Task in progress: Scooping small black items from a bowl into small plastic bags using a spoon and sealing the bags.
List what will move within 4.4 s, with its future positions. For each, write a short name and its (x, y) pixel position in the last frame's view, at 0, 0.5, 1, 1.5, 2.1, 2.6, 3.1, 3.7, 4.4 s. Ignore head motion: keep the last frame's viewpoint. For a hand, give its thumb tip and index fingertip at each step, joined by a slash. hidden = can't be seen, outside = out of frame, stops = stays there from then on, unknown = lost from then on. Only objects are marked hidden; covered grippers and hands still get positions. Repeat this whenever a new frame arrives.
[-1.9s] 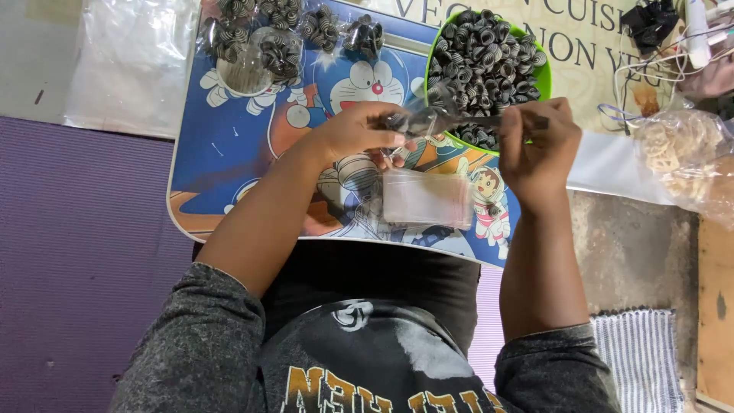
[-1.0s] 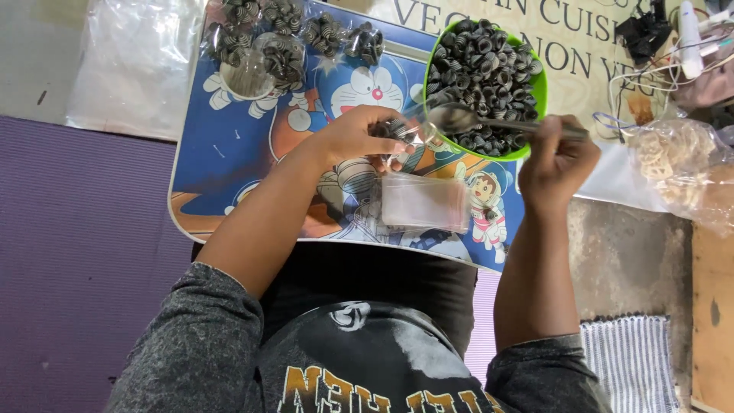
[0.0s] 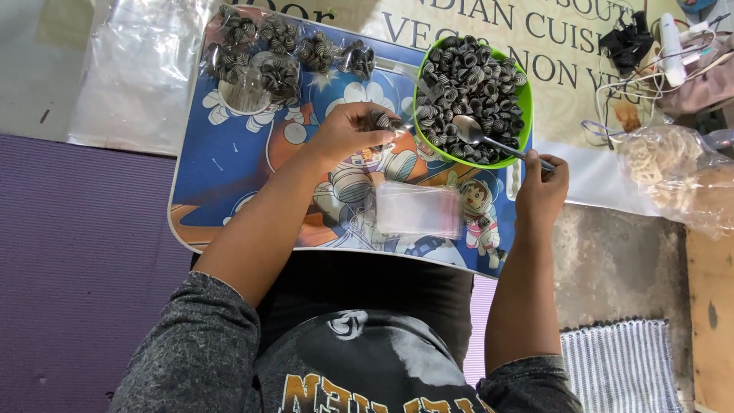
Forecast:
small clear plastic bag: (387, 123) (386, 130) (394, 143) (401, 146) (400, 148) (399, 151) (397, 155) (391, 150) (340, 53)
left hand: (390, 138)/(393, 118) (392, 146)/(395, 125) (393, 134)/(401, 129) (395, 139)/(405, 127) (397, 140)/(402, 139) (394, 132)/(400, 137) (394, 133)/(403, 139) (383, 128)/(399, 136) (331, 70)/(318, 38)
right hand: (534, 149)/(536, 158) (417, 168)/(425, 152) (425, 136)/(415, 133) (428, 134)/(421, 129) (428, 139)/(422, 138) (428, 141)/(419, 137) (429, 140)/(424, 134) (427, 146)/(407, 143) (416, 164)/(431, 130)

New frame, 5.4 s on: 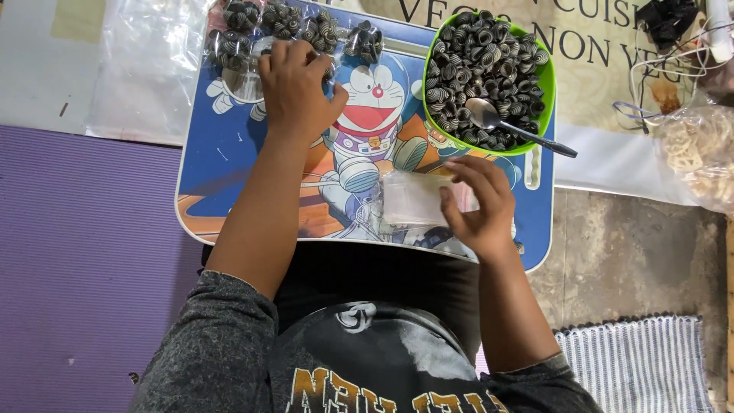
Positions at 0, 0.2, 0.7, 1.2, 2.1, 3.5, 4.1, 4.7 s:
small clear plastic bag: hidden hidden hidden (430, 204) (416, 186) (410, 165) (409, 161) (404, 151)
left hand: (334, 80)/(327, 64) (333, 79)/(328, 59) (397, 117)/(387, 107) (412, 147)/(409, 148) (405, 150)/(419, 162) (402, 147)/(401, 143) (410, 143)/(415, 105) (408, 147)/(408, 133)
right hand: (442, 188)/(449, 164) (462, 188)/(466, 173) (434, 214)/(450, 172) (456, 192)/(461, 193) (423, 182)/(417, 168) (417, 157)/(427, 145) (424, 142)/(424, 147) (412, 135)/(417, 138)

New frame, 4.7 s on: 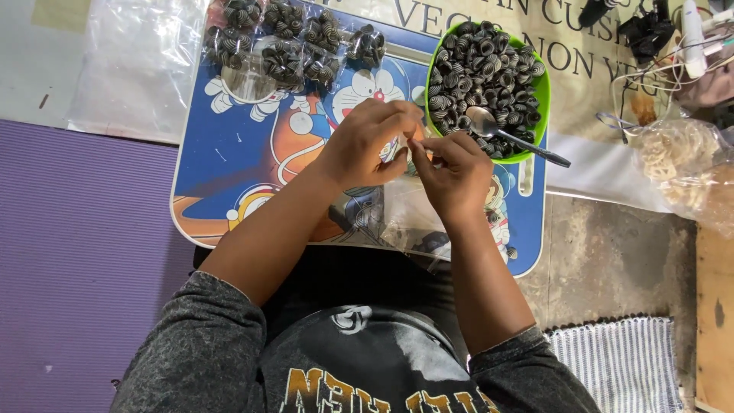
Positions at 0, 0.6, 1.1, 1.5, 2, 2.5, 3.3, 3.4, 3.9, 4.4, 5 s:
metal spoon: (513, 139) (513, 139) (513, 139) (513, 139) (513, 139) (513, 139) (513, 139) (513, 139) (513, 139) (514, 142) (573, 73)
small clear plastic bag: (408, 155) (411, 149) (404, 159) (403, 164) (405, 165) (400, 165) (398, 166) (398, 166) (401, 156) (399, 132) (400, 125)
left hand: (412, 151)/(414, 137) (402, 142)/(406, 146) (407, 182)/(408, 164) (402, 183)/(406, 168) (403, 176)/(427, 150) (406, 161)/(414, 163) (404, 154)/(409, 163) (405, 155)/(410, 165) (408, 164)/(411, 153) (400, 143)/(394, 120) (402, 135)/(394, 109)
right hand: (417, 139)/(421, 142) (419, 139)/(423, 119) (408, 170)/(416, 171) (414, 179)/(415, 173) (415, 179)/(408, 172) (425, 168)/(416, 161) (424, 168)/(406, 160) (421, 168)/(403, 158) (432, 174)/(420, 152) (532, 151)/(558, 145) (599, 83)/(600, 89)

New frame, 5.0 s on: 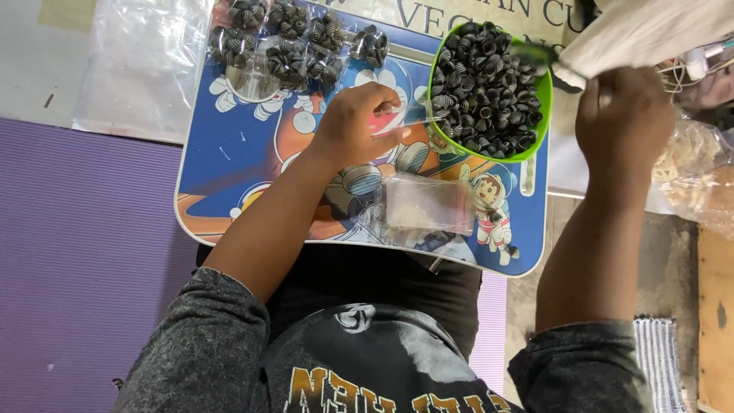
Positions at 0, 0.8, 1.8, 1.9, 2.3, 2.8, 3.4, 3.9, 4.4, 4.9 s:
metal spoon: (573, 71) (538, 104) (529, 125) (533, 122) (505, 117) (474, 115) (563, 123) (546, 141) (532, 139) (528, 136)
right hand: (599, 81)/(600, 86) (559, 111)/(567, 115) (544, 130)/(556, 135) (544, 123)/(558, 132) (517, 115)/(529, 118) (475, 104)/(498, 114) (577, 116)/(607, 117) (551, 135)/(568, 141) (541, 140)/(565, 145) (542, 142)/(562, 148)

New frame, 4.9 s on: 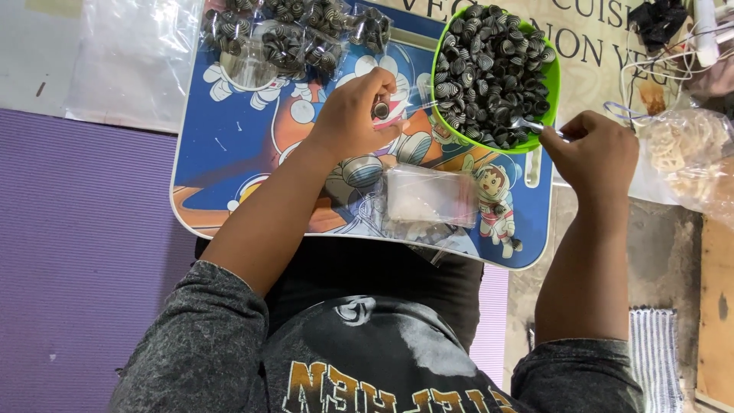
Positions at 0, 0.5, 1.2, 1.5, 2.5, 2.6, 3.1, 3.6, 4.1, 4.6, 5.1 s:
metal spoon: (534, 126) (508, 109) (460, 92) (470, 80) (467, 99) (472, 93) (476, 95) (468, 103) (546, 84) (553, 107) (532, 114)
left hand: (400, 126)/(390, 94) (401, 129)/(391, 96) (409, 130)/(401, 85) (386, 111)/(401, 71) (393, 88)/(402, 95) (395, 104)/(404, 90) (390, 92)/(398, 89) (392, 92)/(399, 91) (391, 92)/(396, 92) (391, 90)/(397, 89) (392, 107)/(395, 96)
right hand: (548, 132)/(569, 139) (519, 108)/(539, 106) (461, 82)/(482, 97) (475, 70)/(491, 80) (466, 83)/(488, 91) (476, 76)/(495, 90) (483, 78)/(503, 87) (470, 82)/(491, 99) (555, 67)/(574, 84) (557, 101)/(577, 114) (536, 119)/(555, 125)

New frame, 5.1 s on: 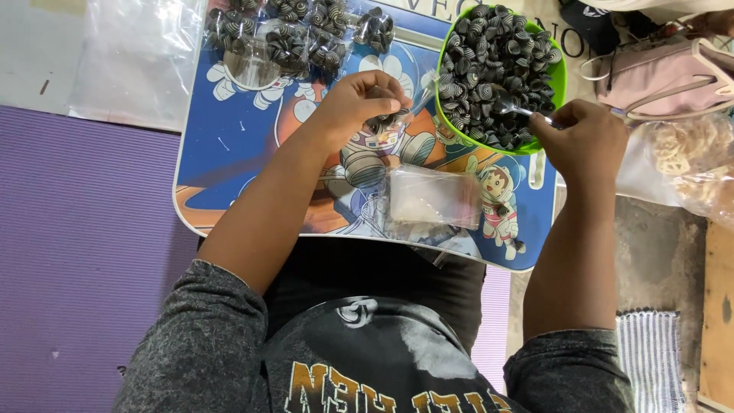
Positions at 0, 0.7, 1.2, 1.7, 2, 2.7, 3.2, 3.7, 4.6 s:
metal spoon: (534, 115) (534, 111) (506, 113) (473, 108) (467, 112) (464, 107) (491, 103) (474, 110) (535, 104)
left hand: (394, 107)/(396, 97) (396, 110)/(398, 94) (392, 118)/(412, 103) (390, 109)/(413, 100) (388, 112)/(415, 106) (388, 107)/(411, 101) (390, 111)/(410, 96) (390, 114)/(414, 95) (388, 106)/(406, 83)
right hand: (538, 120)/(558, 126) (547, 118)/(565, 127) (512, 110)/(538, 119) (480, 91)/(525, 112) (471, 101)/(512, 103) (460, 98)/(495, 105) (490, 84)/(520, 96) (472, 88)/(500, 102) (539, 98)/(564, 110)

